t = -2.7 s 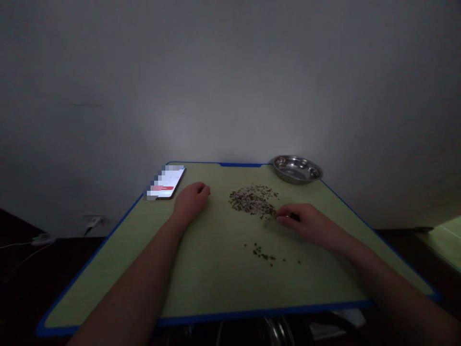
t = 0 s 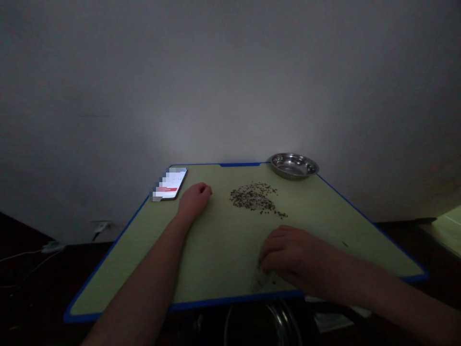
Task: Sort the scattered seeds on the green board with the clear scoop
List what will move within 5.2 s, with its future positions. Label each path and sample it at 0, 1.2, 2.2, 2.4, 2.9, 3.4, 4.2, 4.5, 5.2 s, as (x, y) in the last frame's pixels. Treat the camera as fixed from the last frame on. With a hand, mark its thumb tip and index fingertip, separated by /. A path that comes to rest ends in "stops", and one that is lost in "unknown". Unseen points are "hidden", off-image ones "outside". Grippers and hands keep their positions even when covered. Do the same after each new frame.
clear plastic protractor-shaped scoop: (265, 274) (270, 278) (287, 233) (303, 221) (257, 217) (251, 190) (284, 186) (282, 186) (290, 214)
right hand: (272, 264)/(262, 277) (264, 271)/(257, 269) (287, 228)/(282, 230) (299, 214)/(295, 218) (255, 210)/(250, 212) (250, 187)/(248, 188) (287, 183)/(285, 185) (284, 182)/(283, 184) (296, 216)/(293, 219)

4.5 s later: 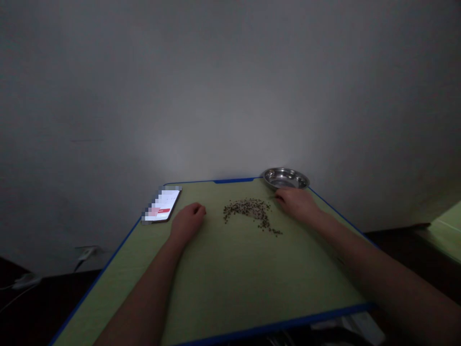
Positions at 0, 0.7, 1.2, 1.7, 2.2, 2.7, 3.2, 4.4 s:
clear plastic protractor-shaped scoop: (277, 202) (286, 232) (285, 225) (277, 234) (276, 238) (291, 243) (268, 241) (267, 257)
right hand: (279, 198)/(278, 200) (292, 235)/(290, 237) (293, 227)/(288, 229) (282, 238)/(280, 240) (281, 240)/(276, 241) (290, 235)/(287, 235) (268, 237)/(264, 239) (264, 248)/(261, 252)

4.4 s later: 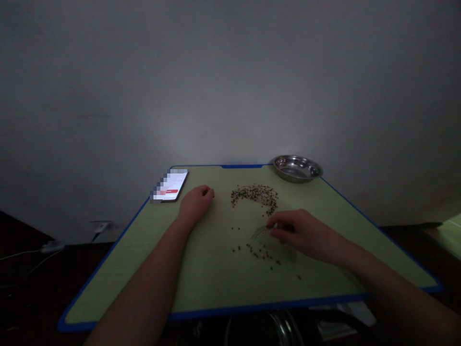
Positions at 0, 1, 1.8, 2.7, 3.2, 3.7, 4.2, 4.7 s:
clear plastic protractor-shaped scoop: (274, 240) (274, 240) (285, 232) (280, 234) (275, 234) (300, 237) (304, 247) (290, 243)
right hand: (272, 232)/(268, 235) (275, 229)/(267, 223) (286, 221)/(279, 215) (275, 213)/(285, 226) (274, 214)/(282, 226) (303, 222)/(314, 237) (306, 235)/(316, 251) (294, 230)/(302, 245)

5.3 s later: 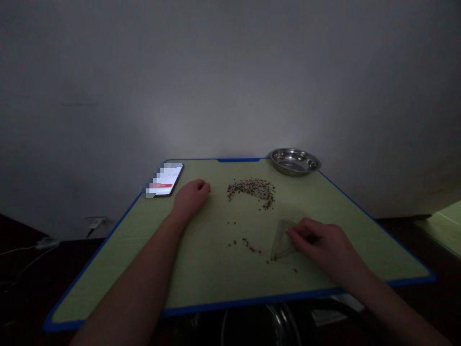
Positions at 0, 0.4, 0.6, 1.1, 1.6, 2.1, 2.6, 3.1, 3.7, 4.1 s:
clear plastic protractor-shaped scoop: (284, 239) (282, 242) (281, 244) (270, 249) (258, 247) (251, 216) (251, 217) (257, 193) (240, 183) (242, 183)
right hand: (290, 232)/(295, 243) (289, 251)/(289, 248) (289, 257)/(287, 247) (273, 261)/(280, 262) (257, 255)/(269, 262) (253, 221)/(265, 227) (261, 219)/(265, 227) (262, 192)/(269, 196) (244, 186)/(246, 189) (247, 186)/(249, 189)

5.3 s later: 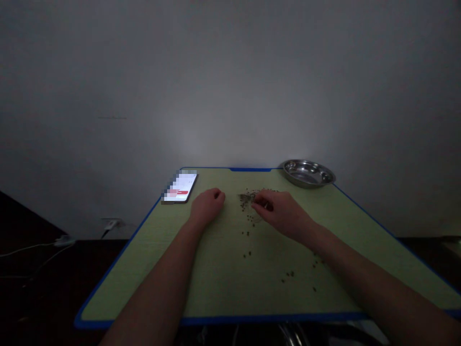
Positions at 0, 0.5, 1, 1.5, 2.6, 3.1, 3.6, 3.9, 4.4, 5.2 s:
clear plastic protractor-shaped scoop: (251, 202) (246, 205) (244, 210) (245, 210) (242, 232) (246, 222) (262, 201) (241, 206) (260, 188) (252, 169)
right hand: (256, 205)/(256, 208) (250, 201)/(246, 204) (247, 205)/(243, 208) (248, 206)/(243, 208) (245, 225)/(242, 229) (247, 215)/(244, 219) (260, 197)/(259, 202) (244, 201)/(242, 203) (262, 185)/(261, 191) (253, 170)/(254, 173)

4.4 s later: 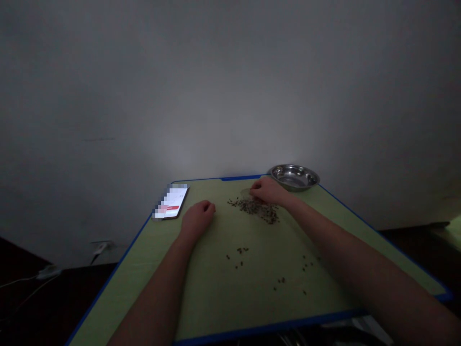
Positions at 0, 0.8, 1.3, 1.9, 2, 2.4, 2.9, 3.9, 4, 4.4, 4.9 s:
clear plastic protractor-shaped scoop: (250, 196) (242, 178) (235, 190) (214, 197) (217, 193) (226, 191) (216, 198) (215, 222) (216, 224) (216, 210) (220, 234)
left hand: (212, 205)/(212, 213) (211, 206)/(211, 214) (210, 205)/(212, 214) (207, 202)/(210, 210) (207, 202)/(210, 210) (200, 199)/(204, 206) (200, 198)/(204, 206) (196, 197)/(201, 203) (197, 197)/(201, 204) (198, 198)/(202, 204) (200, 198)/(204, 205)
right hand: (251, 193)/(251, 199) (243, 178)/(244, 181) (235, 186)/(235, 189) (216, 192)/(215, 192) (218, 188)/(216, 189) (227, 187)/(226, 188) (216, 194)/(214, 194) (211, 215)/(206, 216) (214, 214)/(208, 216) (214, 203)/(211, 204) (217, 225)/(211, 228)

